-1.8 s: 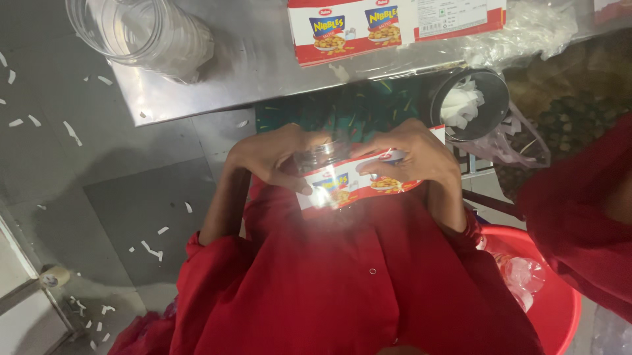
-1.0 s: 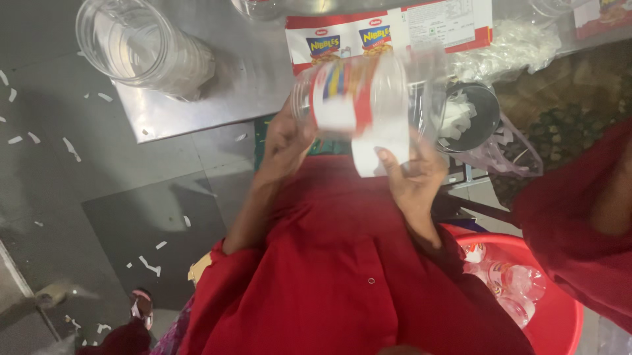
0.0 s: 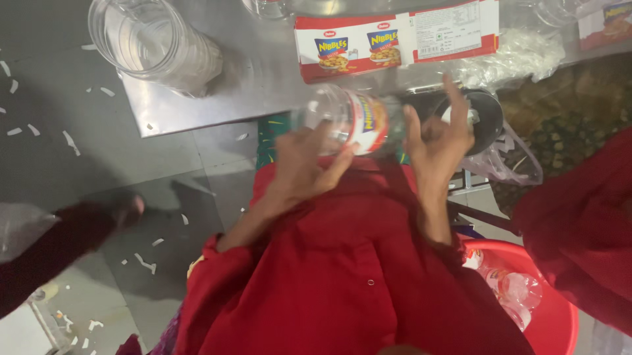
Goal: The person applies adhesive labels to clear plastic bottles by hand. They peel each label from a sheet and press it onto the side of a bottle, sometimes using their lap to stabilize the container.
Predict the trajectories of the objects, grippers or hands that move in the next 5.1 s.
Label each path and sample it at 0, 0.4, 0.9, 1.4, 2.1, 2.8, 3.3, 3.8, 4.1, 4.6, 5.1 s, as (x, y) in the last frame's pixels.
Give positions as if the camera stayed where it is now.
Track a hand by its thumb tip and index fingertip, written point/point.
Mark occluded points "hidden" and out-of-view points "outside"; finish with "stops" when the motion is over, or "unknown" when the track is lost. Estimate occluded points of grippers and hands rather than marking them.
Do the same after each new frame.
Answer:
clear plastic jar: (351, 120) outside (253, 12) (253, 12) (253, 12) (404, 118) hidden hidden hidden hidden hidden
clear plastic jar with Nibbles label: (269, 7) (269, 7) (269, 7) (269, 7) outside (614, 60) hidden hidden hidden hidden hidden
red and white Nibbles label: (365, 122) (327, 84) (277, 33) (277, 33) (277, 33) (457, 155) hidden hidden hidden hidden hidden
red and white Nibbles label: (397, 41) (397, 41) (414, 20) (420, 25) (390, 126) (459, 159) (477, 167) (464, 127) (460, 139) (463, 146) (445, 132)
left hand: (352, 146)/(342, 130) (278, 30)/outside (344, 124)/(333, 86) (276, 102)/(276, 90) outside (528, 163)/(577, 150) outside (450, 137)/(448, 101) (419, 139)/(421, 129) (417, 146)/(417, 138) (376, 133)/(372, 126)
right hand: (403, 114)/(436, 85) (360, 76)/(365, 31) (383, 58)/(386, 42) (385, 79)/(376, 71) (335, 131)/(322, 126) (425, 132)/(423, 107) (432, 149)/(425, 145) (436, 136)/(432, 138) (436, 141)/(442, 136) (431, 143)/(442, 130) (464, 139)/(461, 134)

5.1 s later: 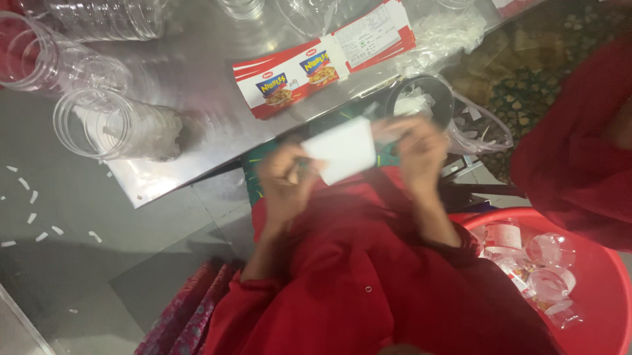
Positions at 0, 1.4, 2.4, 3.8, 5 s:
clear plastic jar: hidden hidden (302, 78) (314, 205) (312, 122)
red and white Nibbles label: (341, 151) (336, 189) (391, 135) (353, 194) (314, 142)
left hand: (313, 159)/(307, 154) (344, 181)/(338, 172) (394, 89)/(404, 79) (294, 211)/(291, 191) (276, 161)/(282, 131)
right hand: (391, 141)/(388, 137) (431, 112)/(423, 113) (369, 136)/(375, 114) (350, 191)/(341, 178) (337, 184)/(343, 165)

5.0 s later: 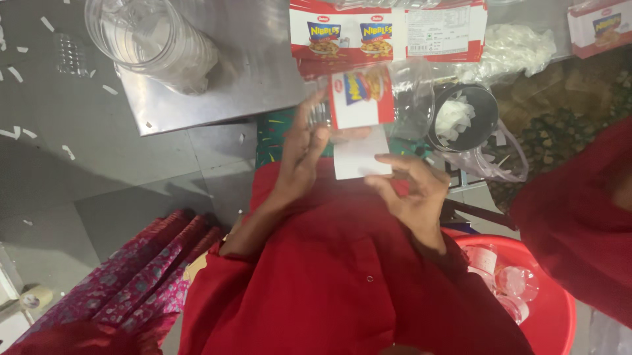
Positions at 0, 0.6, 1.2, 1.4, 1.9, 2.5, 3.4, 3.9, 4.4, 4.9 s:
clear plastic jar: (370, 101) (376, 120) outside outside outside outside outside stops
clear plastic jar: hidden hidden (361, 52) (377, 35) (386, 17) hidden hidden hidden hidden hidden
red and white Nibbles label: (360, 123) (373, 123) (290, 31) outside (247, 1) (254, 2) (251, 13) stops
red and white Nibbles label: (387, 35) (387, 35) (387, 35) (387, 35) (387, 35) (387, 35) (386, 29) (383, 32) (331, 28) (311, 93)
left hand: (323, 131)/(332, 101) (337, 139)/(340, 110) (261, 19)/outside (250, 16)/outside (249, 16)/outside (248, 15)/outside (348, 119)/(342, 53) (347, 113)/(335, 43) (343, 116)/(323, 75) (304, 110)/(287, 78)
right hand: (372, 174)/(386, 156) (386, 143)/(392, 133) (356, 103)/(422, 19) (380, 93)/(433, 20) (447, 10)/outside (376, 72)/(386, 49) (376, 40)/(383, 29) (366, 41)/(360, 28) (329, 53)/(329, 37) (349, 107)/(351, 106)

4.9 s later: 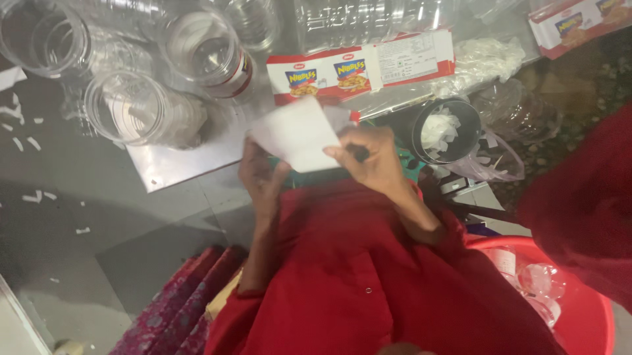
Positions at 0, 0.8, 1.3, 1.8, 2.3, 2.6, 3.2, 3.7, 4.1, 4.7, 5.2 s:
clear plastic jar: (346, 25) (346, 25) (346, 25) (346, 25) (346, 25) (346, 25) (346, 25) (346, 25) (346, 25) (363, 12) (361, 209)
red and white Nibbles label: (299, 133) (348, 169) (358, 179) (280, 203) (344, 198) (344, 196) (359, 205) (348, 218) (409, 194) (424, 149) (418, 150)
white backing paper strip: hidden hidden hidden hidden hidden (394, 137) (422, 158) hidden hidden hidden hidden
left hand: (288, 156)/(272, 129) (344, 176)/(340, 169) (350, 189)/(342, 187) (216, 156)/(227, 168) (348, 183)/(347, 174) (347, 182)/(346, 173) (362, 191)/(362, 186) (382, 193)/(386, 188) (435, 125)/(452, 105) (377, 21)/outside (358, 208)/(358, 150)
right hand: (331, 147)/(333, 146) (348, 170)/(358, 152) (459, 123)/(446, 132) (366, 170)/(368, 155) (364, 162)/(372, 158) (378, 156)/(392, 148) (432, 146)/(429, 157) (445, 154)/(459, 123) (424, 162)/(429, 145) (438, 153)/(428, 153) (431, 144)/(430, 143)

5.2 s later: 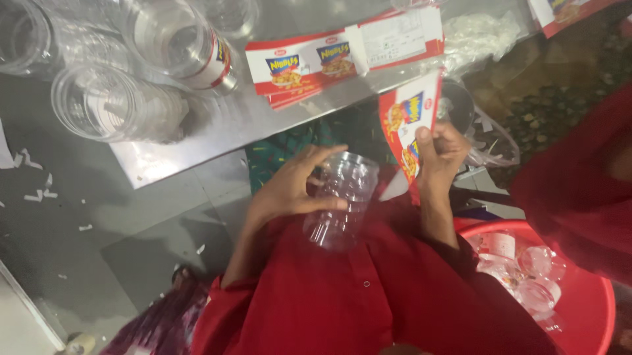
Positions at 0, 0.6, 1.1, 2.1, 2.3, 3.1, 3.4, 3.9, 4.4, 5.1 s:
clear plastic jar: (341, 200) (328, 209) (327, 212) (348, 119) (352, 132) (303, 48) (278, 5) stops
red and white Nibbles label: (409, 133) (368, 203) (360, 199) (342, 114) (352, 129) (306, 48) (284, 8) stops
red and white Nibbles label: hidden hidden hidden (346, 179) (349, 180) (351, 146) (350, 138) (284, 132) (338, 160) (322, 159)
left hand: (344, 199)/(342, 137) (304, 213)/(306, 192) (301, 221)/(310, 193) (304, 150)/(301, 115) (311, 159)/(310, 124) unknown
right hand: (421, 126)/(420, 125) (368, 198)/(359, 183) (353, 194)/(349, 183) (347, 183)/(358, 164) (357, 163)/(357, 161) (355, 147)/(365, 130) (359, 150)/(365, 139) (335, 162)/(344, 127) (341, 154)/(351, 138) (365, 166)/(372, 148)

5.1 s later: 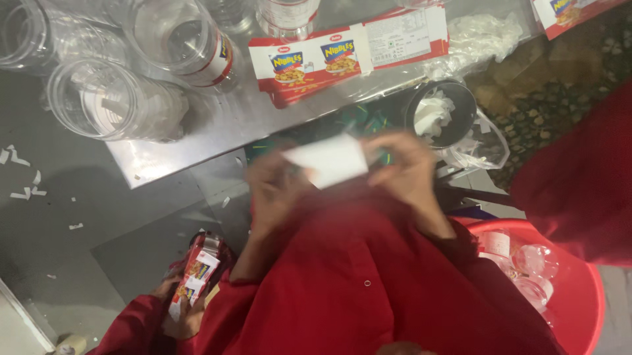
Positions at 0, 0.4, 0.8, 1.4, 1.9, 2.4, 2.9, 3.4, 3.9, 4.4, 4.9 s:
clear plastic jar: hidden hidden hidden hidden hidden hidden hidden (322, 206) (315, 211) (315, 212) (322, 178)
red and white Nibbles label: (328, 161) (295, 210) (339, 182) (346, 192) (338, 198) (420, 179) (478, 122) (392, 168) (346, 207) (343, 203) (306, 165)
white backing paper strip: hidden hidden (368, 138) (380, 145) hidden hidden hidden hidden hidden hidden hidden
left hand: (305, 167)/(295, 156) (240, 171)/(247, 190) (346, 173)/(337, 166) (351, 181)/(343, 177) (351, 193)/(356, 167) (487, 171)/(516, 127) unknown
right hand: (371, 167)/(377, 150) (359, 163)/(363, 144) (362, 150)/(370, 143) (387, 142)/(383, 151) (446, 122)/(456, 102) (410, 148)/(412, 146) (485, 128)/(477, 129) (411, 157)/(415, 144) (350, 195)/(346, 184) (339, 192)/(337, 186) (340, 199)/(338, 146)

